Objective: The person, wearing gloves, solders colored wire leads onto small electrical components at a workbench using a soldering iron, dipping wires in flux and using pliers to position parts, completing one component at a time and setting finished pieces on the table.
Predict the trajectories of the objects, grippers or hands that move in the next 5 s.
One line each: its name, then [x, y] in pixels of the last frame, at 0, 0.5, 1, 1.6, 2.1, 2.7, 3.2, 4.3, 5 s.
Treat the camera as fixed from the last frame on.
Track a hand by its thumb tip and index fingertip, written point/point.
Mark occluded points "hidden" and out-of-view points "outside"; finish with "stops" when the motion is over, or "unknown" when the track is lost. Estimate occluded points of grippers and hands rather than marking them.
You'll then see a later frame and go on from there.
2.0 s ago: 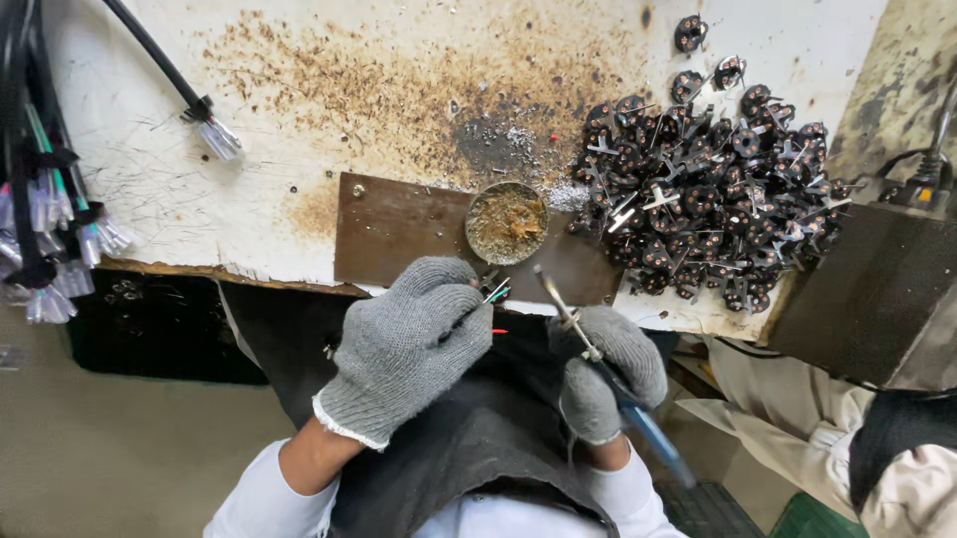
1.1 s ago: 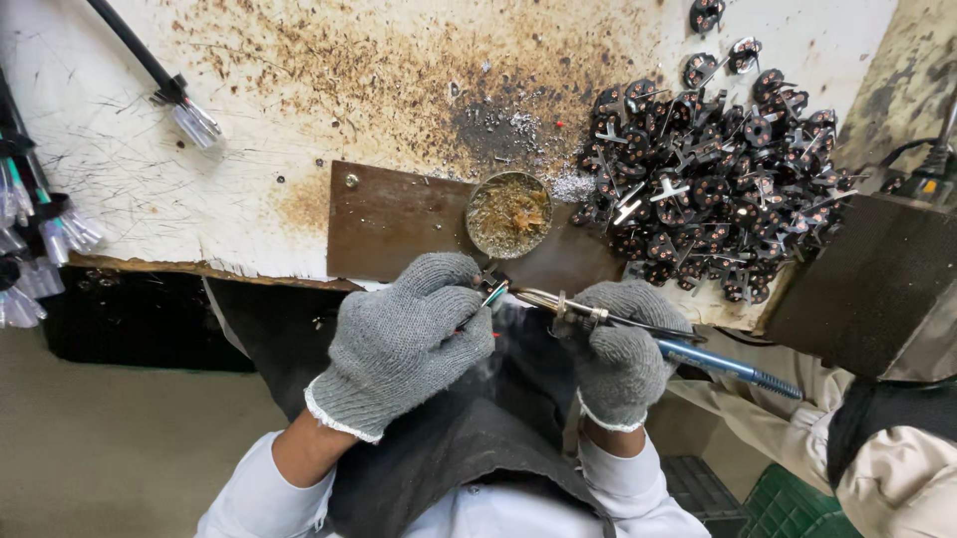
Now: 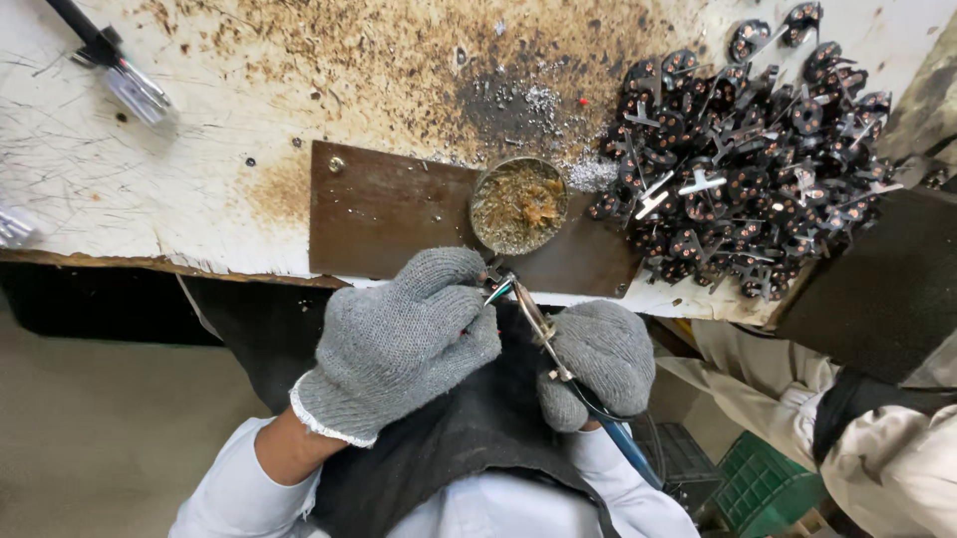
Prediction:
blue-handled soldering iron: [583, 392] [614, 389] [833, 445] [648, 302] [641, 391] [594, 366] [588, 303] [549, 323] [604, 378]
black cable with colored leads: [489, 302] [489, 297] [490, 293] [490, 291] [486, 334] [504, 353] [486, 263] [461, 288] [479, 283]
round black pronged component: [496, 276] [497, 273] [498, 275] [499, 271] [499, 305] [507, 331] hidden [482, 271] [485, 274]
left hand: [493, 329]/[477, 305] [490, 317]/[474, 304] [492, 308]/[474, 305] [491, 302]/[471, 298] [497, 366]/[496, 347] [510, 384]/[510, 359] [516, 256]/[480, 258] [481, 297]/[461, 275] [480, 307]/[466, 297]
right hand: [538, 376]/[550, 342] [541, 380]/[561, 340] [673, 358]/[708, 326] [616, 303]/[630, 269] [545, 346]/[587, 341] [528, 359]/[547, 339] [551, 260]/[560, 249] [502, 284]/[521, 280] [552, 363]/[557, 331]

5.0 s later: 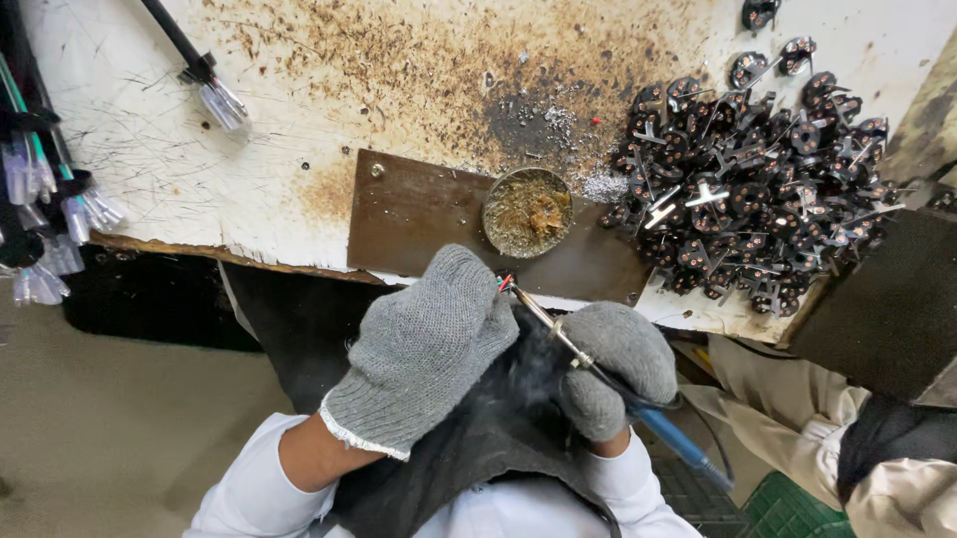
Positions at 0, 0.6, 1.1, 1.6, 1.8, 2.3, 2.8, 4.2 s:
blue-handled soldering iron: [616, 387] [615, 389] [621, 388] [621, 382] [622, 375] [618, 375] [802, 440] [529, 358]
round black pronged component: [505, 281] [508, 284] [511, 286] [513, 285] [515, 281] [514, 282] [515, 279] [457, 246]
left hand: [500, 312]/[487, 302] [509, 312]/[493, 297] [512, 317]/[496, 305] [512, 315]/[501, 295] [513, 313]/[502, 293] [513, 309]/[496, 292] [509, 297]/[495, 292] [458, 271]/[437, 262]
right hand: [566, 370]/[571, 341] [560, 369]/[564, 334] [569, 358]/[570, 330] [570, 364]/[565, 330] [564, 357]/[564, 323] [566, 352]/[562, 322] [735, 383]/[739, 359] [545, 297]/[549, 264]

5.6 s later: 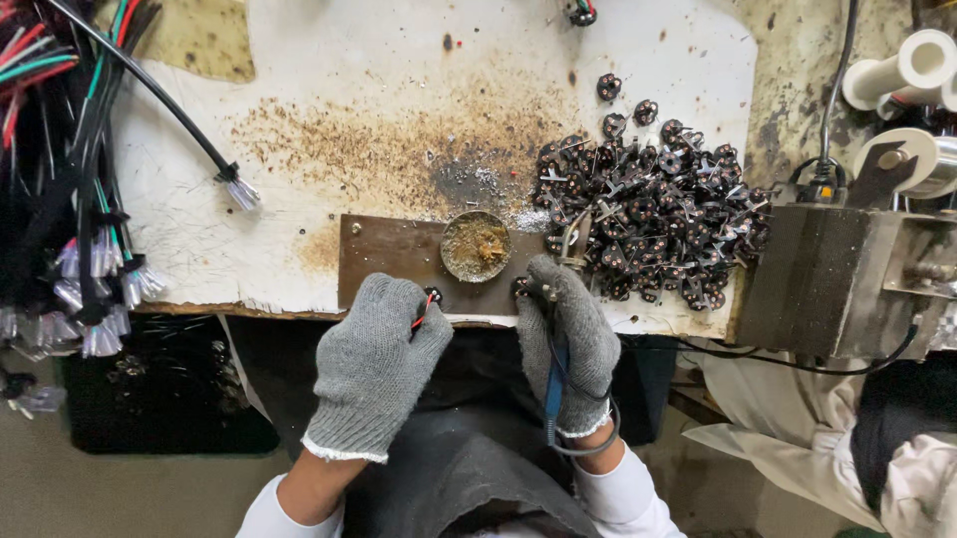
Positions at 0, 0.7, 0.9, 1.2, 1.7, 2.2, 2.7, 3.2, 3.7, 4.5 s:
blue-handled soldering iron: [559, 326] [526, 366] [519, 350] [560, 345] [602, 356] [547, 388] [564, 371] [578, 368] [581, 345] [523, 347]
black cable with colored leads: [417, 318] [350, 393] [459, 379] outside hidden hidden hidden hidden hidden hidden
black cable with colored leads: [153, 90] [153, 90] [153, 90] [153, 90] outside [447, 392] [491, 366] [498, 387] [485, 357] [451, 312]
round black pronged component: [431, 296] [384, 331] [536, 300] hidden hidden hidden hidden hidden hidden hidden
round black pronged component: [523, 287] [511, 288] [507, 289] [501, 289] [501, 289] [501, 289] [501, 289] [501, 289] [501, 289] [485, 297]
left hand: [436, 311]/[419, 304] [368, 377]/[350, 348] [398, 360]/[409, 341] outside [180, 95]/[132, 77] [463, 400]/[468, 371] [482, 382]/[480, 361] [492, 392]/[493, 381] [491, 356]/[481, 350] [451, 316]/[445, 303]
right hand: [523, 297]/[545, 267] [499, 336]/[502, 328] [490, 309]/[499, 292] [532, 321]/[552, 289] [561, 310]/[575, 290] [520, 369]/[549, 334] [519, 371]/[560, 328] [516, 375]/[554, 330] [527, 335]/[591, 307] [491, 320]/[498, 297]

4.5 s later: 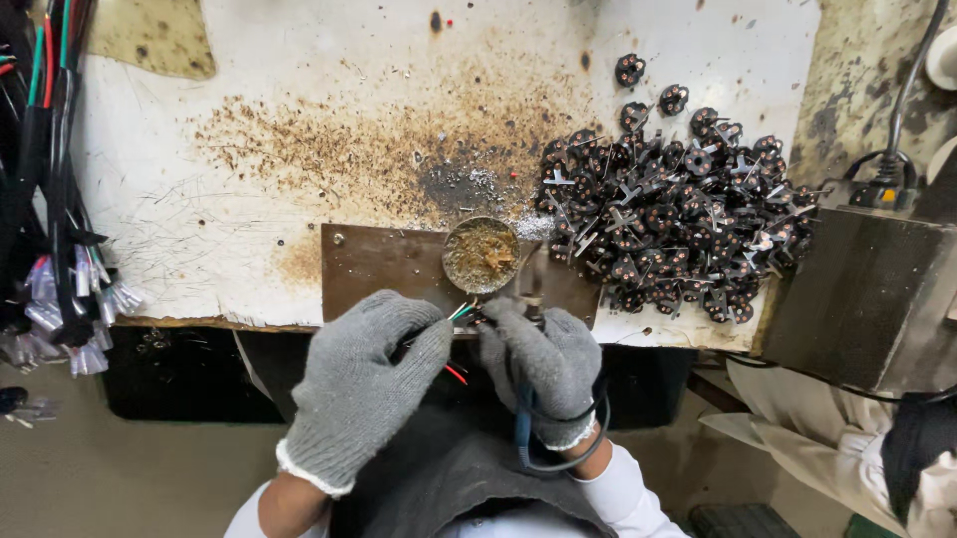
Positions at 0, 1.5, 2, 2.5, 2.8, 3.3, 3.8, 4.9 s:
blue-handled soldering iron: [525, 359] [601, 399] [611, 396] [603, 400] [589, 402] [591, 394] [632, 354] [610, 349]
black cable with colored leads: [446, 324] [447, 343] stops
round black pronged component: [481, 312] [463, 315] [462, 314] [461, 312] [463, 314] stops
left hand: [446, 328]/[440, 313] [475, 340]/[460, 331] [478, 337]/[454, 332] [479, 343]/[454, 339] [483, 342]/[456, 335] stops
right hand: [492, 327]/[500, 305] [543, 374]/[549, 348] [556, 375]/[561, 349] [545, 378]/[554, 349] [540, 383]/[548, 352] [540, 387]/[544, 350] [601, 335]/[594, 310] [605, 349]/[646, 347]

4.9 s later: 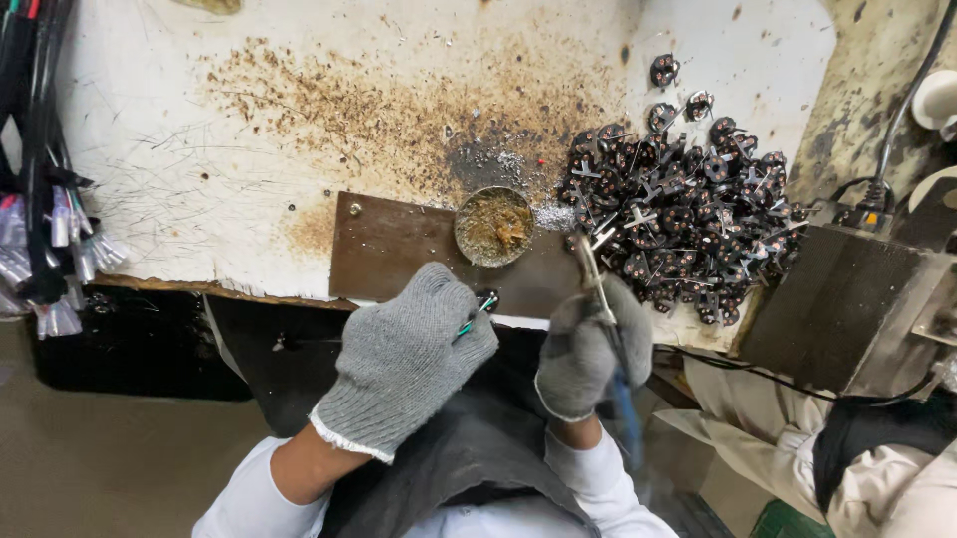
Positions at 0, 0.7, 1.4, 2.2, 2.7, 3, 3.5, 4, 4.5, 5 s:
blue-handled soldering iron: [613, 344] [540, 381] [632, 381] [580, 372] [586, 365] [592, 360] [564, 315] [520, 351] stops
black cable with colored leads: [465, 327] [462, 335] [476, 354] [503, 382] [498, 367] [503, 340] [457, 285] [444, 330] stops
round black pronged component: [486, 300] [483, 317] [480, 333] [493, 345] [501, 353] [504, 333] [490, 283] [490, 311] [473, 307] [472, 309]
left hand: [487, 322]/[465, 316] [485, 324]/[463, 316] [479, 385]/[473, 364] [494, 395]/[489, 385] [501, 394]/[494, 372] [504, 357]/[497, 344] [485, 278]/[469, 279] [467, 319]/[459, 311] [461, 307]/[450, 306] [465, 319]/[450, 316]
right hand: [608, 343]/[650, 343] [544, 398]/[575, 318] [547, 382]/[602, 353] [514, 391]/[571, 351] [522, 378]/[580, 333] [535, 340]/[598, 316] [522, 294]/[537, 268] [463, 331]/[500, 327] [483, 317]/[512, 321] [481, 322]/[510, 326]

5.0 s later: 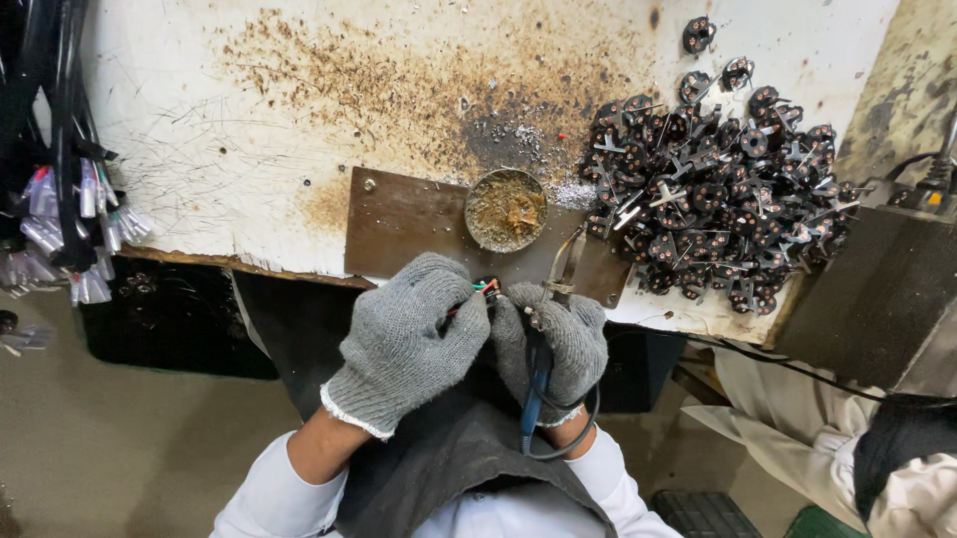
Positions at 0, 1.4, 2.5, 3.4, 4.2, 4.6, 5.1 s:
blue-handled soldering iron: [544, 338] [607, 391] [607, 386] [574, 390] [674, 327] [619, 291] [602, 307]
black cable with colored leads: [461, 306] [487, 298] [489, 294] [490, 295] [498, 284] [472, 279] [413, 279]
round black pronged component: [490, 291] [492, 289] [493, 287] [493, 286] [502, 279] [476, 274] [429, 253]
round black pronged component: hidden hidden hidden hidden hidden [620, 223] [577, 255]
left hand: [482, 300]/[467, 297] [497, 313]/[481, 306] [497, 307]/[479, 303] [498, 307]/[479, 295] [501, 294]/[481, 292] [472, 285]/[455, 287] [430, 270]/[410, 276]
right hand: [500, 305]/[529, 309] [554, 366]/[558, 335] [556, 356]/[564, 332] [539, 365]/[546, 333] [637, 307]/[679, 263] [608, 236]/[646, 219] [579, 258]/[595, 246]

